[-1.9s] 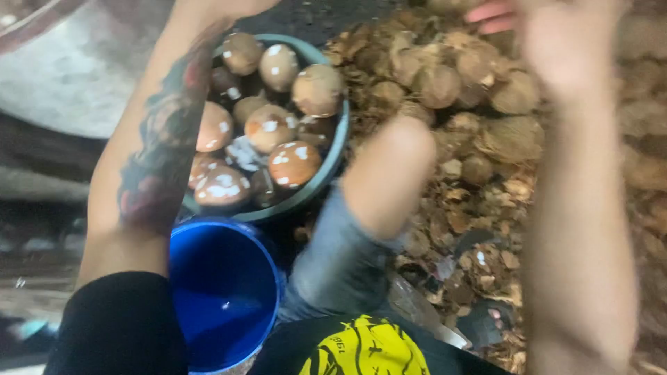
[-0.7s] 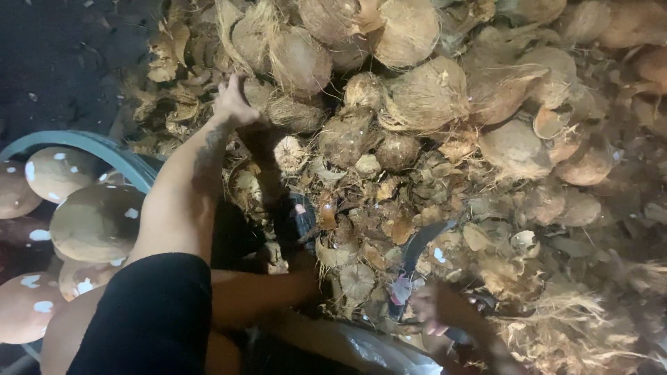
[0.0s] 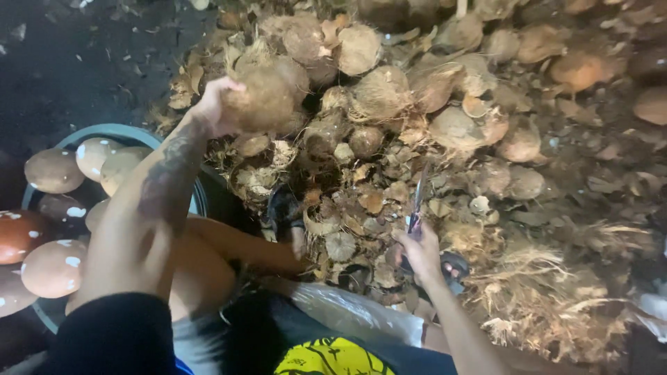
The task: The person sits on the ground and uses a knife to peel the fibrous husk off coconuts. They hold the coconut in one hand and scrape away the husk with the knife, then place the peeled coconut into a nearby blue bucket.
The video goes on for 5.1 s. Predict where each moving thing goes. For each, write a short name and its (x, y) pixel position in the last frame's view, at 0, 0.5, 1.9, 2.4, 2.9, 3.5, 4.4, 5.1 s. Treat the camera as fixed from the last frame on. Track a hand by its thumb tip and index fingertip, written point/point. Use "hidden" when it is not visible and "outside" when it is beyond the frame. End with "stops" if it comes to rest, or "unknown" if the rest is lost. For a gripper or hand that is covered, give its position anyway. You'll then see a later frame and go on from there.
brown coconut: (261, 99) (356, 180) (343, 189) (348, 204) (367, 251) (364, 259) (381, 213) (390, 245)
curved machete knife: (417, 205) (459, 237) (407, 229) hidden hidden hidden (398, 255) (398, 255)
left hand: (244, 84)/(251, 90) (337, 145)/(354, 148) (319, 157)/(335, 154) (327, 165)/(363, 179) (382, 208)/(381, 217) (366, 255)/(392, 230) (379, 174)/(387, 191) (384, 196)/(395, 228)
right hand: (395, 234)/(404, 231) (401, 281)/(405, 264) (383, 252)/(389, 246) (401, 216)/(400, 209) (418, 217)/(391, 251) (512, 212)/(482, 239) (442, 192)/(440, 183) (471, 199)/(438, 239)

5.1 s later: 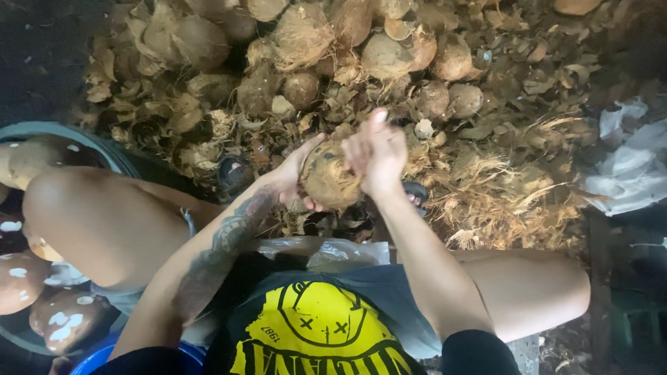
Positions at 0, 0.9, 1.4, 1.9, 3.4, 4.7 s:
brown coconut: (331, 175) (309, 186) (316, 172) (280, 156) (309, 148) (294, 133)
left hand: (324, 135)/(346, 167) (298, 215)/(325, 146) (309, 214)/(327, 136) (272, 185)/(279, 113) (318, 191)/(311, 123) (279, 120)/(277, 108)
right hand: (392, 107)/(372, 156) (360, 63)/(321, 91) (382, 90)/(361, 123) (542, 27)/(508, 76) (321, 148)/(315, 141) (414, 165)/(418, 161)

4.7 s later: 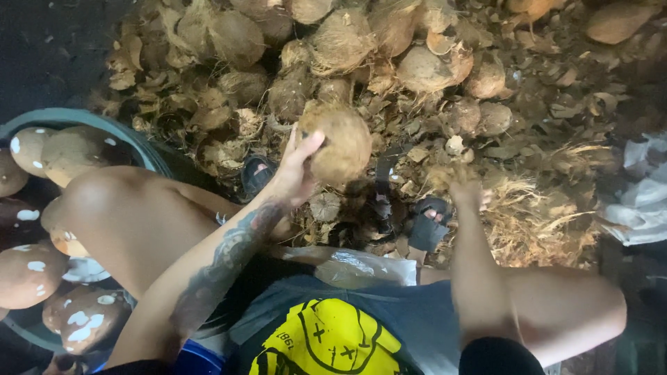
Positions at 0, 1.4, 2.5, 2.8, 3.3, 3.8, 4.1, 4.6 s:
brown coconut: (336, 144) (348, 152) (320, 149) (327, 177) (330, 162) (312, 161) (323, 159) (329, 161)
curved machete knife: (382, 191) hidden (394, 176) (393, 188) (392, 181) (505, 326) (370, 220) (375, 224)
left hand: (327, 131)/(317, 115) (345, 149)/(331, 105) (304, 119)/(320, 125) (331, 162)/(317, 155) (335, 137)/(331, 141) (292, 139)/(311, 138) (315, 138)/(313, 131) (324, 140)/(324, 136)
right hand: (442, 182)/(444, 177) (347, 176)/(380, 129) (385, 191)/(384, 188) (376, 220)/(375, 222) (370, 235)/(373, 217) (392, 292)/(384, 306) (362, 265)/(361, 262) (365, 253)/(365, 250)

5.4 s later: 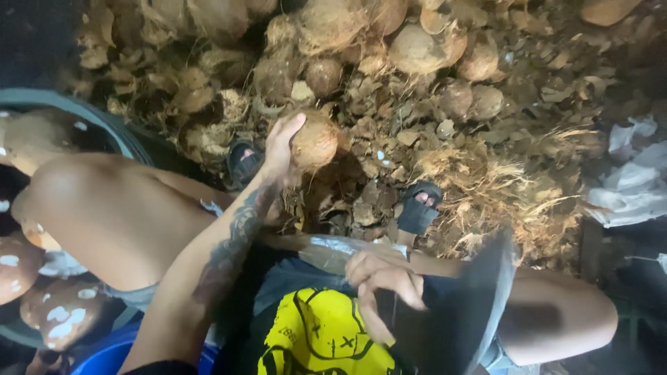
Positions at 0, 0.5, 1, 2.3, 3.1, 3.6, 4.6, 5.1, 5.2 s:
curved machete knife: (459, 312) (456, 273) (404, 211) (356, 191) (349, 191) (355, 209) (350, 202) (340, 187) (359, 215)
left hand: (303, 117)/(302, 116) (311, 111)/(315, 113) (309, 114)/(314, 117) (285, 112)/(308, 120) (282, 110)/(308, 113) (282, 117)/(309, 117) (292, 124)/(300, 111) (295, 119)/(304, 119) (283, 113)/(303, 113)
right hand: (394, 305)/(364, 290) (371, 258)/(371, 261) (357, 261)/(355, 263) (339, 223)/(348, 201) (342, 242)/(341, 246) (343, 231)/(339, 234) (344, 232)/(342, 242) (354, 226)/(356, 222) (344, 232)/(345, 232)

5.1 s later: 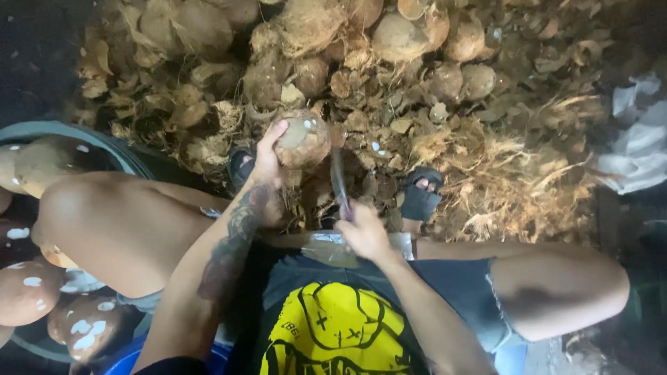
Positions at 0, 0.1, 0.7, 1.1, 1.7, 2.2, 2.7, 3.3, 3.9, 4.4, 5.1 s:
brown coconut: (301, 140) (301, 137) (310, 146) (296, 132) (292, 130) (296, 136) (299, 136) (295, 138) (298, 143) (304, 156) (299, 150)
curved machete knife: (340, 185) (362, 211) (340, 187) (348, 171) (358, 184) (364, 196) (362, 203) (350, 201) (353, 199) (343, 203) (362, 191)
left hand: (287, 123)/(297, 123) (274, 119)/(295, 117) (300, 131)/(297, 124) (265, 119)/(294, 115) (254, 114)/(287, 111) (270, 117)/(293, 113) (273, 118)/(291, 116) (271, 114)/(289, 108) (274, 114)/(296, 119) (290, 129)/(296, 121) (271, 115)/(301, 119)
right hand: (357, 222)/(359, 218) (349, 230)/(351, 229) (343, 235)/(345, 237) (327, 216)/(330, 206) (353, 223)/(352, 225) (353, 227)/(352, 225) (349, 227)/(349, 235) (343, 233)/(343, 239) (348, 230)/(345, 230) (340, 228)/(341, 229) (355, 228)/(353, 231)

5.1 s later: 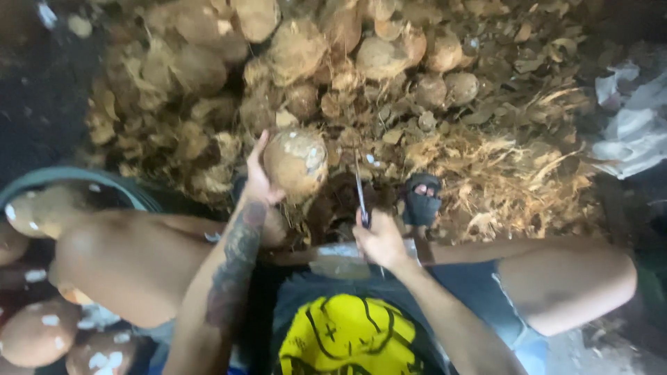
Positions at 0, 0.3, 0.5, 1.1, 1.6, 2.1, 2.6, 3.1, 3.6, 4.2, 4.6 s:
brown coconut: (295, 162) (301, 167) (297, 166) (296, 162) (286, 158) (293, 159) (300, 163) (294, 147) (300, 151) (304, 153) (303, 162)
curved machete knife: (361, 196) (358, 201) (360, 204) (353, 192) (359, 200) (352, 208) (341, 198) (419, 301) (386, 176) (354, 199) (350, 200)
left hand: (265, 131)/(294, 133) (289, 145)/(303, 148) (276, 137)/(295, 137) (273, 138)/(296, 140) (254, 132)/(286, 128) (270, 136)/(288, 133) (281, 141)/(292, 139) (264, 133)/(292, 125) (270, 128)/(295, 129) (284, 145)/(294, 129) (287, 146)/(292, 136)
right hand: (357, 233)/(356, 236) (352, 230)/(348, 225) (359, 235)/(359, 239) (356, 234)/(359, 232) (354, 235)/(352, 237) (346, 235)/(346, 237) (339, 230)/(345, 237) (356, 273)/(359, 252) (359, 232)/(360, 234) (342, 266)/(347, 265) (351, 237)/(352, 242)

